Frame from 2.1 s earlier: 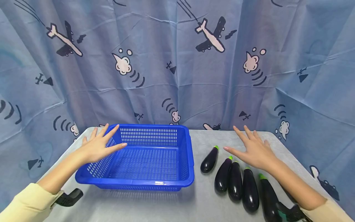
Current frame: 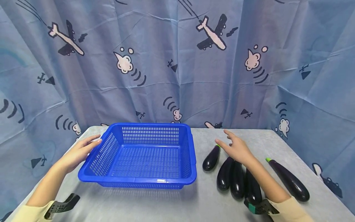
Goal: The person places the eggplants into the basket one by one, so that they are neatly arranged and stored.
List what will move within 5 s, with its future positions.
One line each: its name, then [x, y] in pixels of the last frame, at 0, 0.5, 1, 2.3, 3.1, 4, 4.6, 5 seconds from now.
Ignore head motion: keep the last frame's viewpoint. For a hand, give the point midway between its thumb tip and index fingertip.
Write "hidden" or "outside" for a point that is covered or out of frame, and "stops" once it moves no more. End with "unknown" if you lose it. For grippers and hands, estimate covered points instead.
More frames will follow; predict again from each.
small dark purple eggplant: [211, 158] [211, 158] [211, 158] [210, 158] [209, 158] [208, 155] [207, 152] [207, 148]
right hand: [226, 135] [223, 137] [222, 139] [217, 149] [214, 148] [213, 146] [213, 142] [212, 138]

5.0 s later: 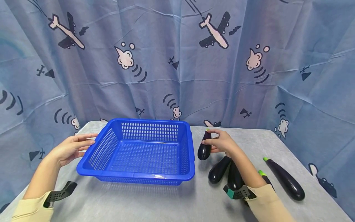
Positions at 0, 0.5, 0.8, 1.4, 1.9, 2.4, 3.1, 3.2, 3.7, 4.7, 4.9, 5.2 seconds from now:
small dark purple eggplant: [205, 146] [207, 141] [205, 138] [198, 134] [191, 134] [184, 134] [175, 132] [173, 132] [166, 131] [153, 132] [149, 133] [145, 133]
right hand: [211, 137] [213, 131] [211, 127] [203, 124] [196, 123] [189, 123] [180, 121] [179, 121] [172, 120] [157, 122] [154, 122] [149, 123]

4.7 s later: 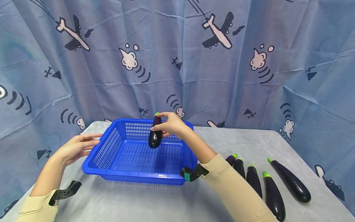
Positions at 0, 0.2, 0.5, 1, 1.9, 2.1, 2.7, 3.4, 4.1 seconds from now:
small dark purple eggplant: [156, 132] [152, 133] [148, 133] [138, 135] [128, 139] [128, 141] [127, 149] [125, 153] [118, 156]
right hand: [160, 122] [157, 122] [152, 123] [142, 125] [132, 130] [132, 132] [130, 141] [130, 145] [128, 149]

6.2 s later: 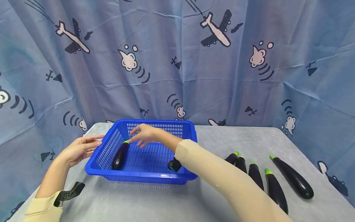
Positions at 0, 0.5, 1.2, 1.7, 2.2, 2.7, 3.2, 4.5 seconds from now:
right hand: [136, 138] [138, 141] [139, 141] [138, 141] [138, 140] [140, 140] [144, 140] [157, 138]

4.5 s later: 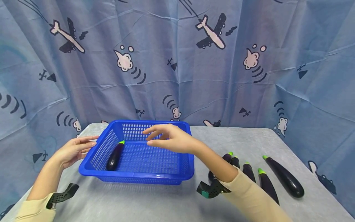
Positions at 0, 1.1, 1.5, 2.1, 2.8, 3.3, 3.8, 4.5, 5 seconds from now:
longer dark purple eggplant: [220, 167] [220, 167] [220, 167] [220, 167] [220, 167] [220, 167] [220, 167] [217, 168] [212, 165]
right hand: [152, 138] [176, 141] [188, 142] [203, 143] [219, 142] [219, 141] [222, 146] [222, 152] [215, 159]

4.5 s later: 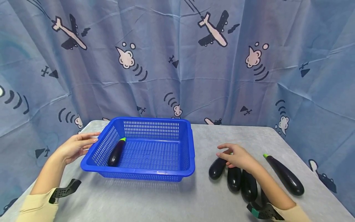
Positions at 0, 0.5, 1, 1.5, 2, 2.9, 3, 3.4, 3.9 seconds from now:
longer dark purple eggplant: [219, 165] [214, 162] [213, 162] [213, 162] [213, 159] [209, 158] [209, 160] [210, 165] [210, 164]
right hand: [223, 150] [215, 157] [214, 161] [212, 162] [212, 157] [215, 151] [215, 152] [212, 160] [213, 158]

